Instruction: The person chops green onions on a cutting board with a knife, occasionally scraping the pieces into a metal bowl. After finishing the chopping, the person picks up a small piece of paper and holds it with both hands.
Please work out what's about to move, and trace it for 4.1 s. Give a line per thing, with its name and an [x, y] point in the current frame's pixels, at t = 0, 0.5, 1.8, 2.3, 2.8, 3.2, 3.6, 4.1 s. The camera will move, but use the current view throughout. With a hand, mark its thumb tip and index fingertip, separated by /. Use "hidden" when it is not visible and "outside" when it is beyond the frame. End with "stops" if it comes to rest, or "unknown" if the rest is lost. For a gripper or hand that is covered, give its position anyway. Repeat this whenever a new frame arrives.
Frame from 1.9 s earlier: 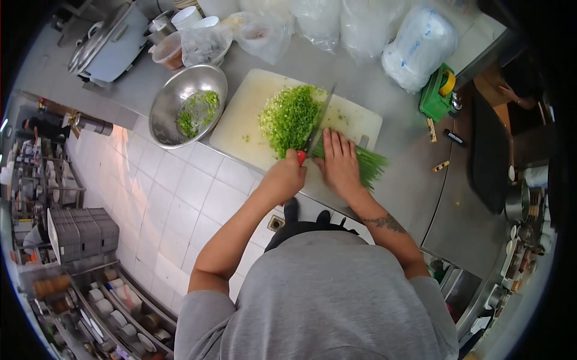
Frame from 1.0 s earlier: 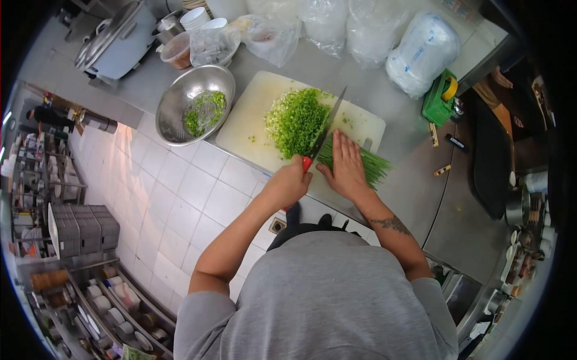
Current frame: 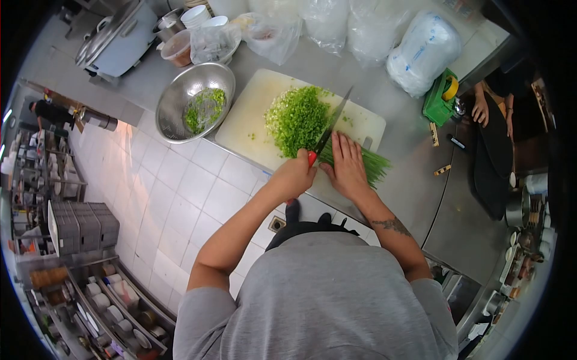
red-handled kitchen knife: [330, 127] [319, 136] [322, 138] [322, 139] [326, 144] [332, 126] [317, 126] [324, 136]
left hand: [314, 168]/[303, 163] [302, 186]/[289, 181] [303, 191]/[291, 183] [303, 193]/[291, 185] [307, 198]/[294, 190] [316, 170]/[305, 164] [302, 171]/[291, 166] [307, 187]/[294, 181]
right hand: [323, 164]/[336, 132] [330, 163]/[332, 158] [328, 165]/[347, 126] [328, 167]/[342, 135] [326, 169]/[338, 139] [329, 166]/[338, 138] [324, 161]/[334, 132] [328, 159]/[336, 132]

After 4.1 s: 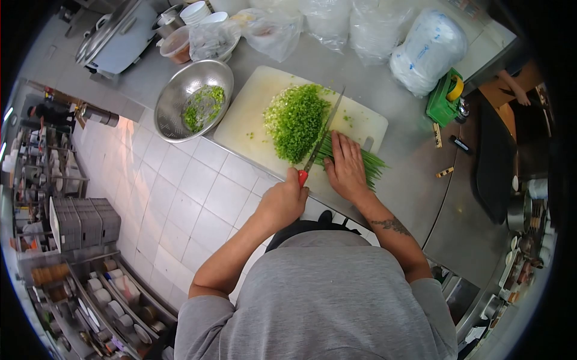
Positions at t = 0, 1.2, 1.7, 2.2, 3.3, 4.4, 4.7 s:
red-handled kitchen knife: [323, 136] [324, 143] [325, 128] [330, 135] [327, 129] [331, 143] [335, 133]
left hand: [305, 188]/[292, 182] [303, 197]/[290, 189] [308, 176]/[296, 170] [312, 180]/[301, 173] [307, 177]/[296, 170] [308, 196]/[296, 188] [318, 177]/[308, 170]

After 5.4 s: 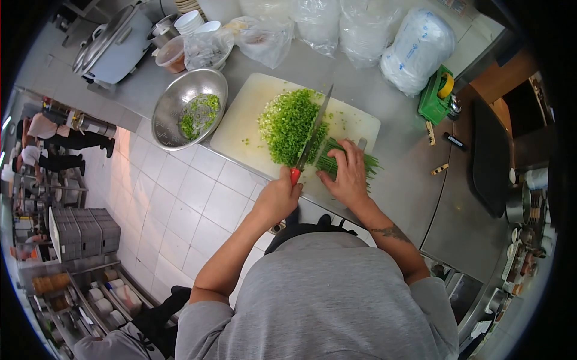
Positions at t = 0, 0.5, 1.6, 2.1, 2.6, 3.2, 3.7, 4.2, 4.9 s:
red-handled kitchen knife: [313, 133] [325, 144] [326, 148] [328, 134] [333, 140] [320, 133] [319, 133] [323, 137] [327, 128]
left hand: [299, 186]/[286, 180] [306, 197]/[293, 188] [305, 201]/[293, 193] [313, 180]/[300, 174] [320, 180]/[308, 174] [304, 178]/[293, 174] [303, 184]/[290, 179] [307, 180]/[296, 175] [312, 172]/[300, 167]
right hand: [325, 171]/[334, 152] [322, 171]/[337, 139] [325, 167]/[335, 140] [326, 167]/[338, 140] [326, 167]/[337, 140] [315, 163]/[327, 134] [321, 165]/[332, 136] unknown

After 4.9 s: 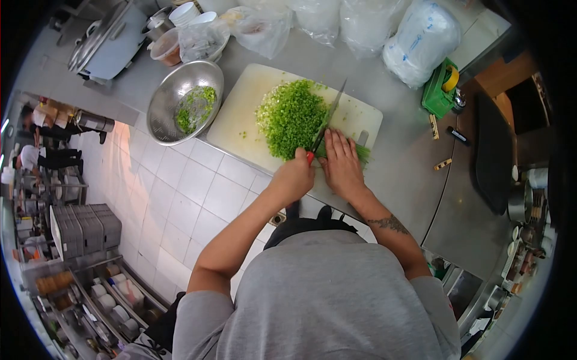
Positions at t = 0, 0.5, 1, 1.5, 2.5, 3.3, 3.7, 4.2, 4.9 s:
red-handled kitchen knife: [327, 121] [324, 136] [325, 134] [325, 121] [333, 122] [324, 116] [323, 129] [328, 141] [332, 140]
left hand: [311, 166]/[300, 161] [305, 187]/[293, 180] [307, 185]/[294, 178] [310, 167]/[297, 162] [315, 168]/[304, 163] [303, 165]/[290, 158] [303, 184]/[290, 175] [306, 196]/[295, 188] [313, 188]/[301, 180]
right hand: [322, 159]/[330, 131] [323, 158]/[332, 130] [322, 158]/[334, 131] [324, 160]/[337, 128] [329, 164]/[333, 137] [305, 200]/[304, 194] [332, 164]/[339, 136] stops

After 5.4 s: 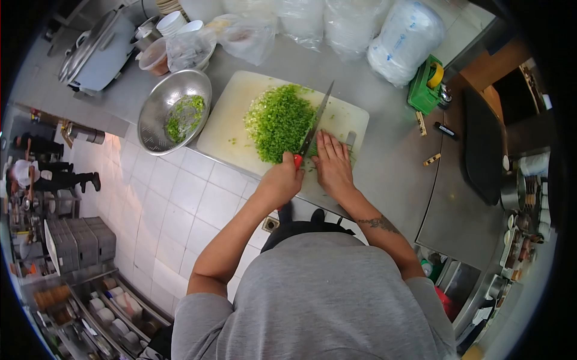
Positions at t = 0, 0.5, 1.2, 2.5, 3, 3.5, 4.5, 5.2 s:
red-handled kitchen knife: [316, 123] [315, 140] [317, 140] [326, 121] [327, 133] [319, 125] [321, 135] [322, 133]
left hand: [301, 169]/[288, 166] [297, 190]/[285, 183] [298, 186]/[288, 180] [312, 163]/[300, 158] [312, 174]/[301, 166] [303, 173]/[290, 166] [302, 187]/[289, 179] [306, 180]/[294, 174]

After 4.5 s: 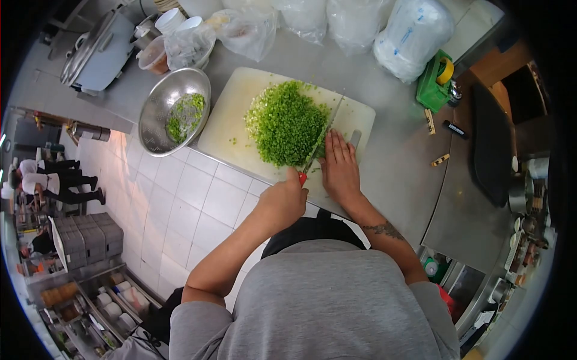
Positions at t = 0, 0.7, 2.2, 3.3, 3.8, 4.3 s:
red-handled kitchen knife: [324, 136] [325, 133] [318, 132] [318, 123] [323, 138] [322, 135]
left hand: [303, 190]/[290, 181] [308, 182]/[296, 176] [298, 185]/[286, 178] [303, 172]/[291, 165] [303, 191]/[291, 184] [304, 186]/[291, 180]

